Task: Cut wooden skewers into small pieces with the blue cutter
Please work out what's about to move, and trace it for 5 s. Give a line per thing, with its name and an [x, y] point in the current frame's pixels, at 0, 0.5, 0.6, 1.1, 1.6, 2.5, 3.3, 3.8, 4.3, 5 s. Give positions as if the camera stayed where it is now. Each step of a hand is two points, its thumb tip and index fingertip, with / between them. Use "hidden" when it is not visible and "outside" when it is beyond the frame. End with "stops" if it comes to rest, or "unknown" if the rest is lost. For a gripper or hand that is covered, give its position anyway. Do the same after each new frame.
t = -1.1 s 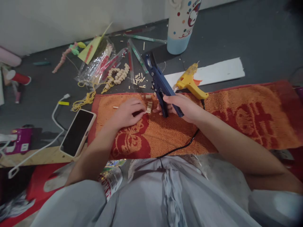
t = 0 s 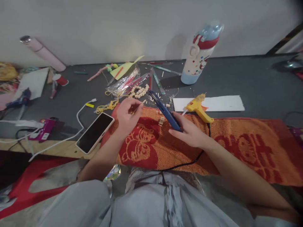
blue cutter: [165, 112] [159, 118] [159, 118] [160, 119] [161, 120] [160, 118] [159, 116] [160, 109] [161, 111] [167, 108]
thin wooden skewer: [134, 112] [132, 108] [133, 108] [134, 109] [135, 110] [137, 110] [137, 108] [137, 106] [139, 107] [146, 102]
left hand: [142, 104]/[141, 106] [140, 107]/[143, 104] [141, 107]/[144, 105] [143, 109]/[147, 104] [143, 108]/[146, 107] [146, 108]/[148, 109] [144, 107]/[147, 108] [168, 120]/[166, 111] [172, 121]/[166, 112] [154, 102]/[155, 101]
right hand: [168, 130]/[168, 113] [163, 137]/[159, 128] [163, 137]/[160, 129] [162, 137]/[158, 129] [162, 137]/[161, 135] [161, 134]/[157, 125] [161, 132]/[162, 123] [161, 128]/[161, 118] [162, 130]/[162, 117] [169, 125]/[171, 114]

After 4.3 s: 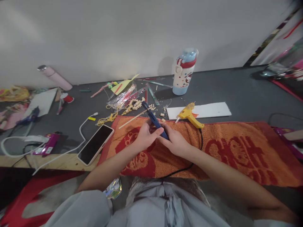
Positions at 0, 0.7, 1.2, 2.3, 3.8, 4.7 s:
blue cutter: [154, 120] [160, 117] [160, 118] [160, 118] [162, 113] [158, 116]
thin wooden skewer: [135, 117] [142, 113] [142, 113] [143, 114] [144, 110] [139, 112]
left hand: [164, 128]/[159, 121] [148, 113]/[149, 111] [143, 118]/[146, 121] [146, 116]/[149, 120] [157, 118]/[154, 118] [168, 126]/[164, 119]
right hand: [157, 137]/[157, 126] [163, 132]/[164, 122] [164, 133]/[164, 121] [165, 133]/[164, 123] [164, 127]/[165, 123] [162, 131]/[161, 123]

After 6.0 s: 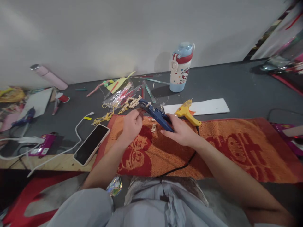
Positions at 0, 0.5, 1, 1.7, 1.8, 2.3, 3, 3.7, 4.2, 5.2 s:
blue cutter: [157, 115] [158, 117] [158, 116] [157, 116] [156, 116] [154, 110] [149, 112] [154, 111] [152, 114] [155, 114]
thin wooden skewer: [137, 112] [138, 112] [139, 111] [138, 111] [138, 110] [135, 108] [130, 108] [136, 108] stops
left hand: [141, 113]/[143, 119] [141, 114]/[142, 120] [142, 115]/[145, 120] [141, 115]/[145, 118] [143, 113]/[145, 114] [160, 115]/[159, 114] [156, 116]/[152, 112] [150, 115]/[148, 110] [136, 110]/[138, 108] [138, 114]/[142, 115]
right hand: [161, 131]/[163, 117] [162, 132]/[162, 123] [164, 132]/[163, 119] [160, 129]/[161, 125] [159, 128]/[161, 125] [155, 124]/[156, 122] [151, 125]/[151, 119] [157, 124]/[158, 120] [156, 129]/[156, 124] [160, 129]/[160, 123]

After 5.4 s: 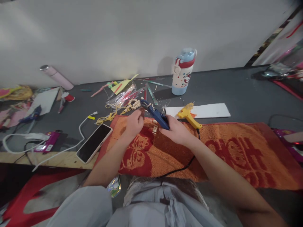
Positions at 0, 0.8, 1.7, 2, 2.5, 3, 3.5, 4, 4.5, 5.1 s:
blue cutter: [156, 114] [156, 116] [157, 115] [157, 115] [159, 116] [160, 118] [158, 115] [157, 115] [159, 117] [157, 114]
left hand: [140, 116]/[142, 118] [140, 116]/[143, 118] [142, 115]/[144, 120] [142, 115]/[143, 120] [140, 115]/[141, 119] [140, 116]/[140, 120] [141, 115]/[141, 120] [140, 115]/[143, 119] [140, 115]/[143, 117] [142, 113]/[146, 112]
right hand: [161, 128]/[163, 120] [162, 130]/[162, 124] [162, 128]/[164, 121] [161, 129]/[163, 123] [164, 132]/[164, 125] [165, 133]/[163, 125] [165, 131]/[164, 124] [163, 130]/[162, 121] [166, 133]/[162, 122] [164, 131]/[162, 116]

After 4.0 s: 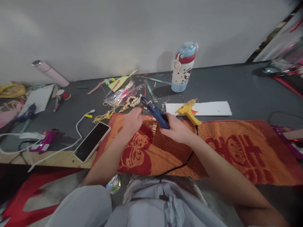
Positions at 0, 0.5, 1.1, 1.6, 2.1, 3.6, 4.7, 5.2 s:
blue cutter: [156, 113] [158, 115] [156, 112] [158, 115] [160, 118] [154, 116] stops
left hand: [138, 113]/[142, 117] [138, 113]/[141, 115] [141, 110]/[145, 110] [139, 113]/[144, 114] [138, 114]/[143, 107] [143, 114]/[143, 106] [146, 112]/[145, 105] [145, 112]/[139, 113]
right hand: [162, 128]/[162, 119] [165, 131]/[161, 120] [163, 130]/[162, 114] [162, 131]/[160, 121] [163, 132]/[159, 127] [164, 135]/[160, 115] stops

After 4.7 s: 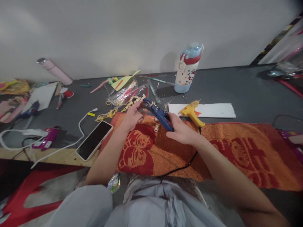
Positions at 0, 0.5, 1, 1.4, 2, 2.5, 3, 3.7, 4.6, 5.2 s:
thin wooden skewer: [141, 110] [141, 110] [140, 109] [140, 109] [140, 109] [140, 109] [140, 110] [140, 107] [134, 111] [133, 111]
left hand: [150, 112]/[149, 105] [149, 111]/[142, 112] [149, 108]/[142, 109] [147, 106]/[143, 109] [146, 108]/[144, 108] [145, 108]/[145, 110] [145, 108]/[146, 110] [154, 115]/[147, 120] [163, 121]/[161, 115] [163, 119]/[160, 114]
right hand: [165, 133]/[163, 115] [167, 133]/[163, 115] [167, 132]/[163, 114] [165, 129]/[162, 117] [165, 128]/[162, 117] [163, 127]/[162, 118] [162, 128]/[163, 121] [160, 124]/[162, 117] [157, 128]/[155, 121] [157, 128]/[155, 120]

